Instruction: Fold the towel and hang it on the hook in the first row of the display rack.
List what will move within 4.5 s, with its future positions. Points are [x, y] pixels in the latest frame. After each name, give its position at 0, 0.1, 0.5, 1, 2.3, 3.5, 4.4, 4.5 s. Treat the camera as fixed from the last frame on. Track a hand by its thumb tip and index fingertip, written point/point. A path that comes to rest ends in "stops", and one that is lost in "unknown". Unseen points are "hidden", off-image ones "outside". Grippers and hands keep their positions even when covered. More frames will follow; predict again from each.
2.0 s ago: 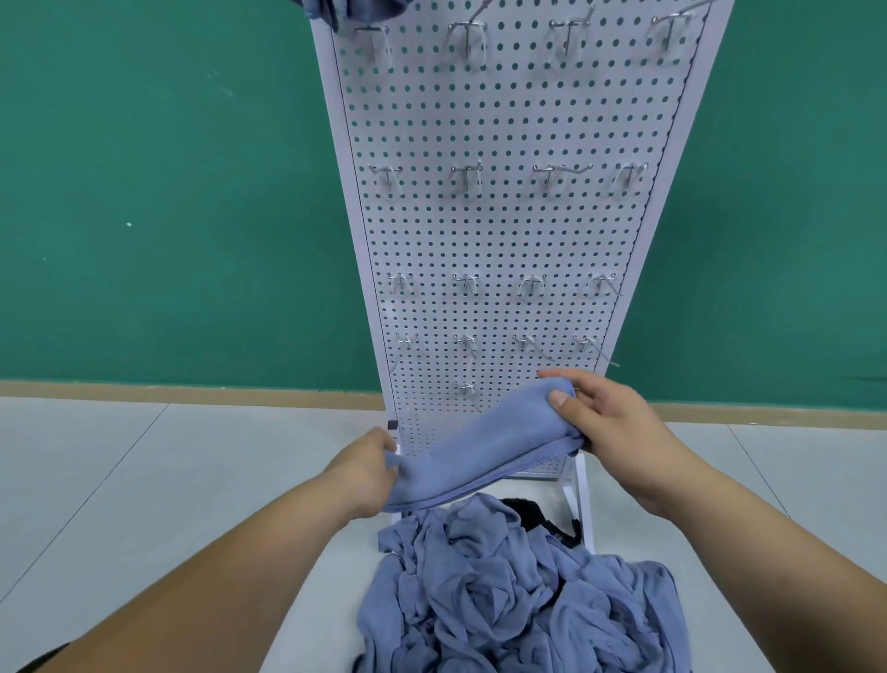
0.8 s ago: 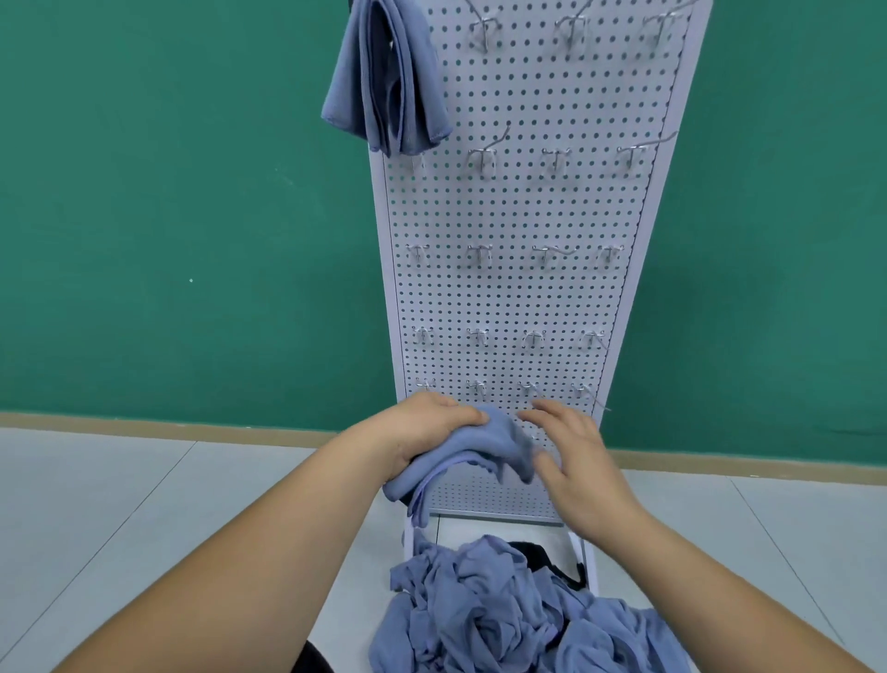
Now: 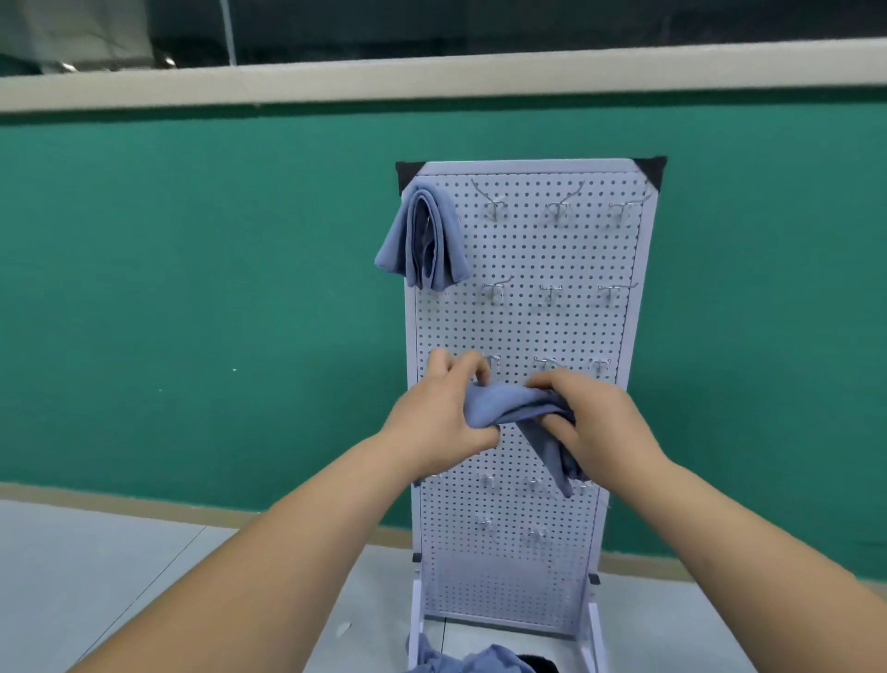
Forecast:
blue towel: [510, 404] [507, 382] [498, 259] [485, 125] [503, 211] [497, 248] hidden hidden
left hand: [497, 434]/[484, 388] [493, 406]/[484, 371] [474, 266]/[470, 256] [448, 135]/[443, 139] [467, 218]/[478, 205] [481, 486]/[476, 456] outside outside
right hand: [547, 411]/[527, 393] [544, 390]/[523, 374] [537, 273]/[529, 246] [512, 129]/[503, 118] [529, 232]/[513, 228] [530, 466]/[534, 436] outside outside

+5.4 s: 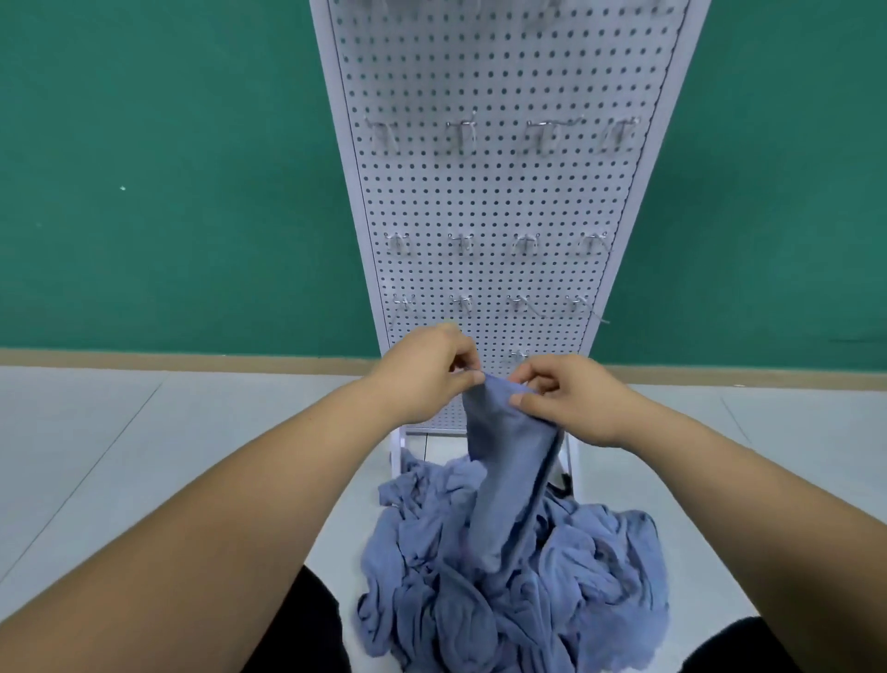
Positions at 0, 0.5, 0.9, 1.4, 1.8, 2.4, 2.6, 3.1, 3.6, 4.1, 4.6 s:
blue towel: [510, 465] [472, 440] [512, 443] [514, 447] [527, 464] [516, 440] [525, 444] [488, 441] [511, 447] [497, 449] [486, 429]
left hand: [479, 376]/[473, 374] [419, 340]/[413, 344] [502, 371]/[495, 379] [489, 379]/[490, 358] [506, 382]/[499, 384] [435, 373]/[431, 375] [473, 382]/[463, 371] [518, 403]/[517, 379] [495, 385]/[498, 374] [508, 397]/[501, 383] [411, 349]/[415, 336]
right hand: [510, 400]/[514, 395] [548, 408]/[561, 412] [513, 371]/[517, 369] [537, 389]/[545, 391] [523, 392]/[530, 387] [577, 413]/[592, 415] [545, 385]/[545, 377] [523, 400]/[505, 370] [525, 367]/[542, 382] [510, 399]/[515, 384] [605, 430]/[617, 432]

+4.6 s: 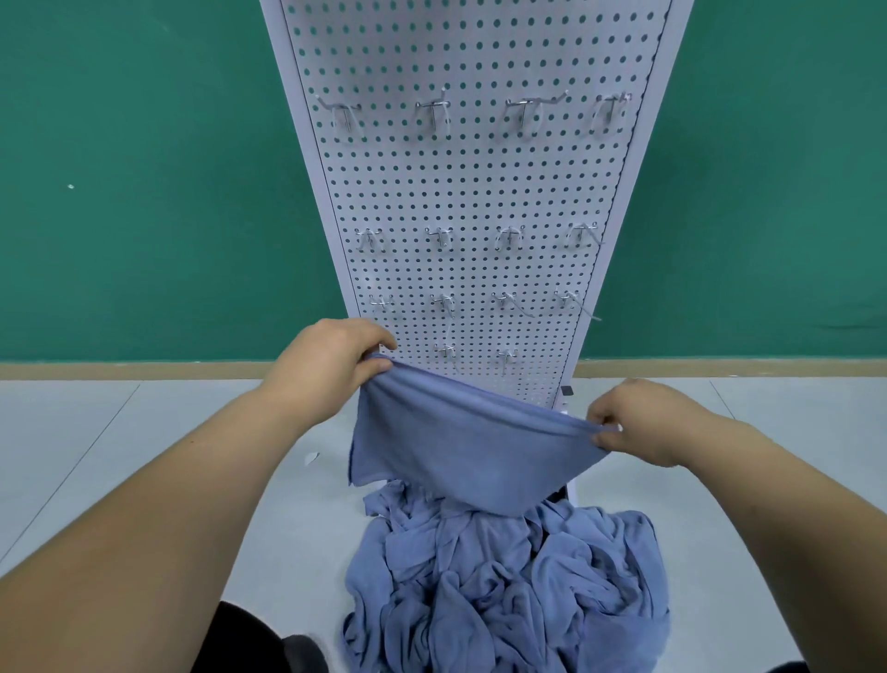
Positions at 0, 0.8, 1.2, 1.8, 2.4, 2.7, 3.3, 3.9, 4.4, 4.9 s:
blue towel: [471, 441] [481, 434] [496, 445] [499, 464] [496, 449] [512, 448] [484, 440] [477, 432] [495, 399] [506, 399]
left hand: [387, 357]/[391, 342] [394, 366]/[395, 368] [379, 368]/[384, 369] [480, 380]/[478, 387] [467, 393]/[484, 378] [474, 415]/[466, 407] [510, 403]/[492, 388] [416, 313]/[417, 335] [380, 329]/[365, 324] [424, 384]/[417, 363]
right hand: [599, 437]/[613, 439] [574, 371]/[573, 352] [622, 365]/[614, 362] [504, 371]/[516, 359] [508, 376]/[515, 356] [532, 364]/[536, 344] [519, 380]/[521, 362] [545, 499]/[545, 485] [592, 353]/[601, 330] [606, 358]/[593, 347]

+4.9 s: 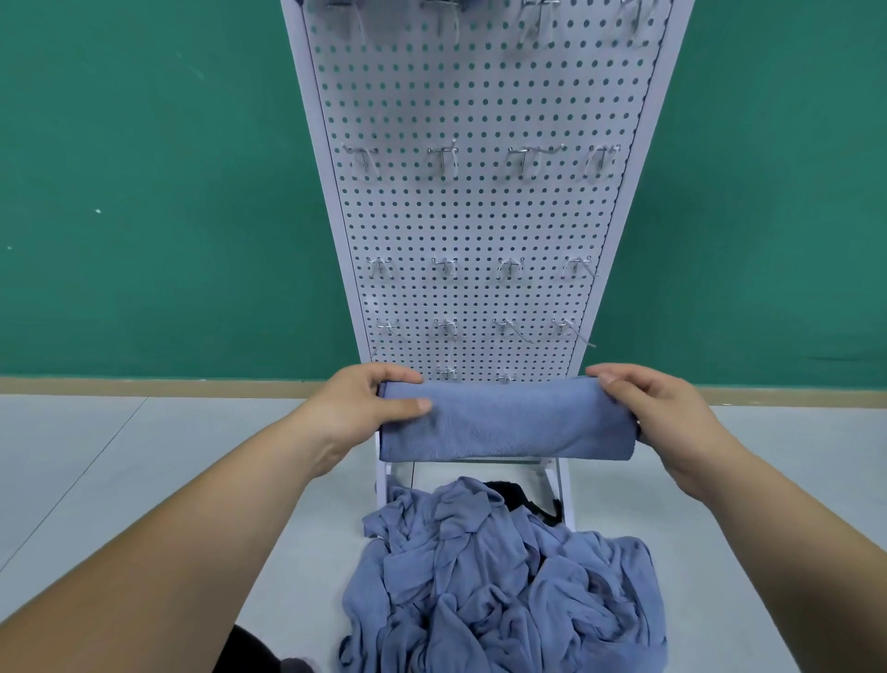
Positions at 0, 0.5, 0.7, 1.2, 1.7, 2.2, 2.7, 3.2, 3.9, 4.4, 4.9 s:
blue towel: [506, 419] [497, 408] [502, 402] [507, 397] [519, 347] [580, 222] [608, 4] outside outside outside outside
left hand: [429, 403]/[422, 383] [403, 386]/[399, 393] [402, 377]/[398, 385] [455, 392]/[452, 382] [486, 341]/[477, 333] [567, 167]/[552, 118] outside outside outside outside [573, 81]/outside
right hand: [600, 382]/[587, 372] [595, 413]/[598, 418] [600, 395]/[605, 409] [553, 375]/[567, 375] [577, 344]/[585, 311] [642, 145]/[654, 123] outside outside outside outside [619, 53]/outside

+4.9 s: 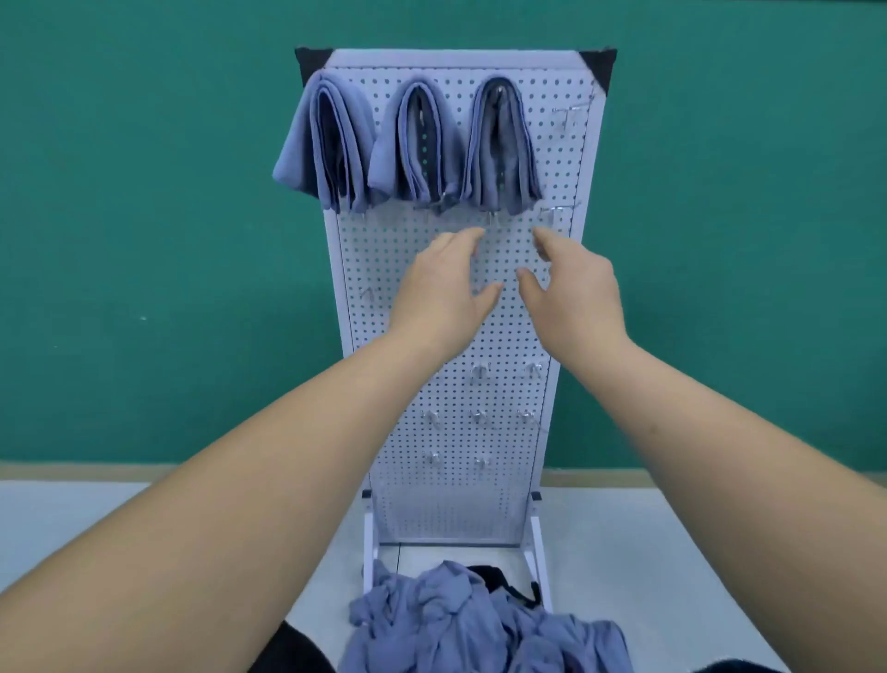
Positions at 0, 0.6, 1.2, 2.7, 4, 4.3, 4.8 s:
blue towel: hidden hidden [436, 635] [457, 530] [506, 522] [497, 529] [499, 534]
left hand: [500, 280]/[480, 230] [449, 584]/[447, 538] [418, 658]/[421, 615] [413, 450]/[403, 451] [438, 465]/[431, 473] [449, 478]/[446, 468] [500, 481]/[496, 473]
right hand: [524, 266]/[538, 231] [500, 563]/[499, 529] [451, 643]/[447, 595] [533, 509]/[537, 509] [593, 507]/[578, 511] [550, 475]/[547, 474] [512, 484]/[503, 460]

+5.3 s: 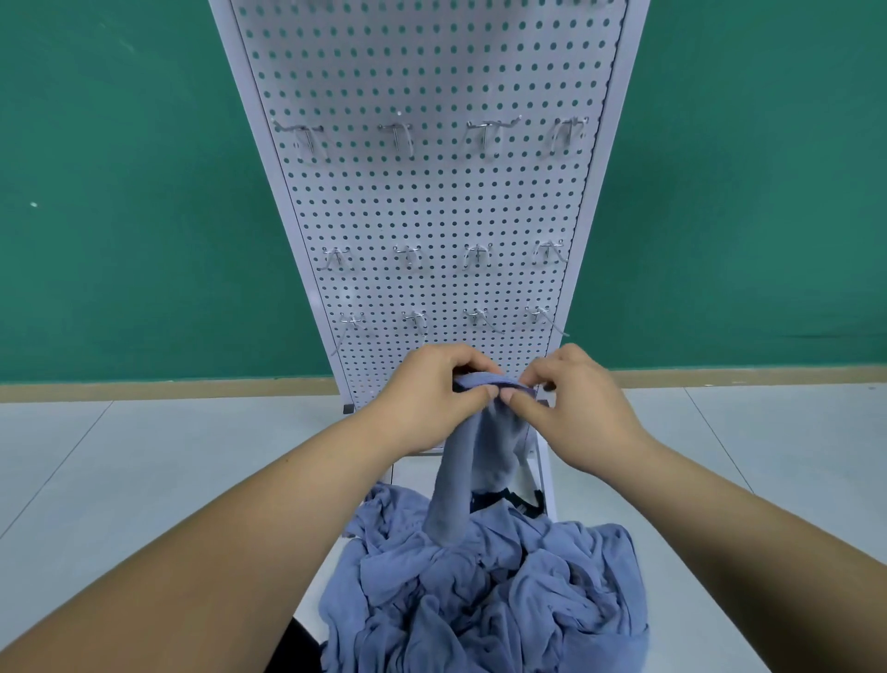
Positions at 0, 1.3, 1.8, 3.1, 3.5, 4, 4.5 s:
blue towel: [480, 447] [505, 459] [503, 416] [484, 454] [490, 458] [490, 449] [510, 456]
left hand: [489, 388]/[500, 380] [402, 371]/[412, 371] [388, 375]/[408, 382] [362, 384]/[362, 379] [358, 391]/[354, 381] [363, 395]/[362, 386] [405, 370]/[394, 382]
right hand: [505, 393]/[520, 397] [580, 432]/[607, 417] [615, 394]/[628, 393] [610, 416]/[639, 428] [650, 401]/[629, 403] [627, 402]/[627, 387] [611, 374]/[619, 393]

